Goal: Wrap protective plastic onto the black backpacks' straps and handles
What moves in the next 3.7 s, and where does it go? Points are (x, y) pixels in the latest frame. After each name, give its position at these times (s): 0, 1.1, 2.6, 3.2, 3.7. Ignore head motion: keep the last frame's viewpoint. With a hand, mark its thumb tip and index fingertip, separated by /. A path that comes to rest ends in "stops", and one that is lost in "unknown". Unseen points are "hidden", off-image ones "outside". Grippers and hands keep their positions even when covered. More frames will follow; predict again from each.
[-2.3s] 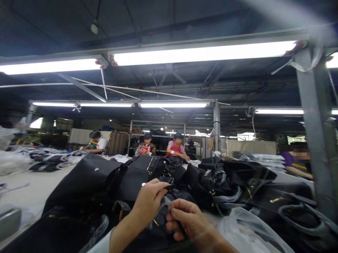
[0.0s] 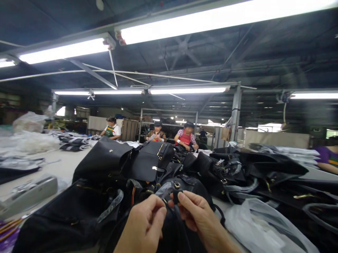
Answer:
black backpack: (177, 214) (178, 217) (172, 218) (170, 219) (170, 215)
black leather strap tag with gold emblem: (176, 205) (178, 224) (176, 223) (174, 227) (175, 229)
left hand: (184, 208)/(186, 221) (196, 215)/(196, 216) (197, 225)/(194, 229) (195, 212)/(190, 223) (191, 216)/(190, 221)
right hand: (195, 193)/(190, 206) (196, 223)/(204, 224) (195, 223)/(206, 225) (194, 227)/(193, 225) (200, 222)/(198, 228)

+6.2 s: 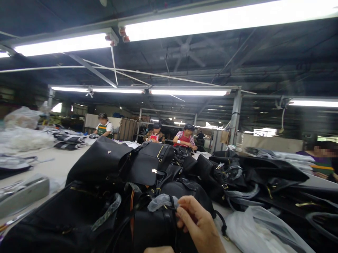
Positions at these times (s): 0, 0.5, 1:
black backpack: (166, 219) (176, 222) (175, 228)
black leather strap tag with gold emblem: (175, 226) (184, 249) hidden
right hand: (195, 209)/(196, 212) (196, 223)/(195, 235) unknown

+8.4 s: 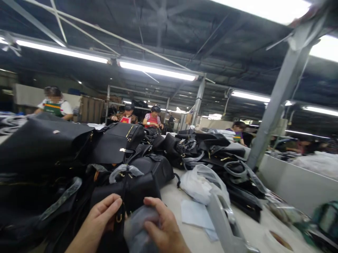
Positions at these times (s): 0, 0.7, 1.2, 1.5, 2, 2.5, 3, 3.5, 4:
black backpack: (135, 197) (128, 203) (130, 200) (132, 199) (132, 197) (131, 203) (131, 203) (131, 201) (131, 199)
black leather strap tag with gold emblem: (120, 206) (116, 222) (116, 219) (117, 217) (117, 215) (118, 215) (118, 213) stops
translucent plastic sheet: (138, 226) (132, 215) (130, 208) (129, 209) (124, 207) (123, 209) (124, 208) (123, 209) (122, 210)
left hand: (146, 199)/(142, 209) (138, 203)/(141, 213) (134, 204)/(136, 215) (139, 199)/(139, 210) (138, 201)/(126, 185) (139, 205)/(143, 202) (145, 207)/(144, 199) (143, 209)/(141, 200) (140, 210)/(140, 199)
right hand: (169, 227)/(163, 201) (157, 206)/(163, 182) (152, 197)/(163, 178) (154, 195)/(164, 176) (149, 193)/(164, 170) (148, 193)/(163, 166) (149, 185)/(163, 164) (162, 178)/(163, 172) (150, 193)/(143, 202)

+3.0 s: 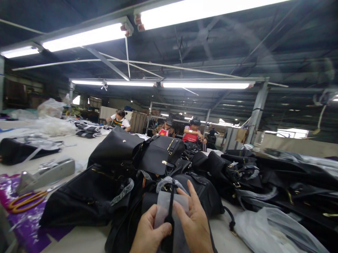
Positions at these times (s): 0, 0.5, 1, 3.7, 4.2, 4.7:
black backpack: (180, 214) (180, 212) (179, 210) hidden (179, 209) (180, 207)
translucent plastic sheet: (173, 216) (173, 217) (172, 217) hidden (164, 213) (167, 209)
right hand: (195, 202)/(208, 182) (210, 199)/(207, 191) (198, 212)/(190, 219) unknown

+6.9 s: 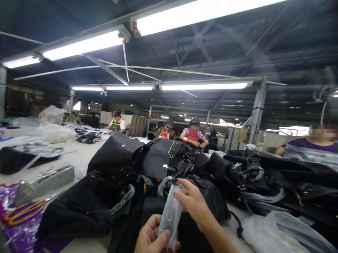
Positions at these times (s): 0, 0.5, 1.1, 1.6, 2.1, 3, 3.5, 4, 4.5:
right hand: (193, 192)/(192, 183) (194, 191)/(193, 180) (193, 192)/(194, 179) (193, 191)/(195, 179) (192, 193)/(195, 181) (191, 198)/(197, 178) (191, 202)/(195, 215) (191, 204)/(195, 210) (190, 203)/(198, 203)

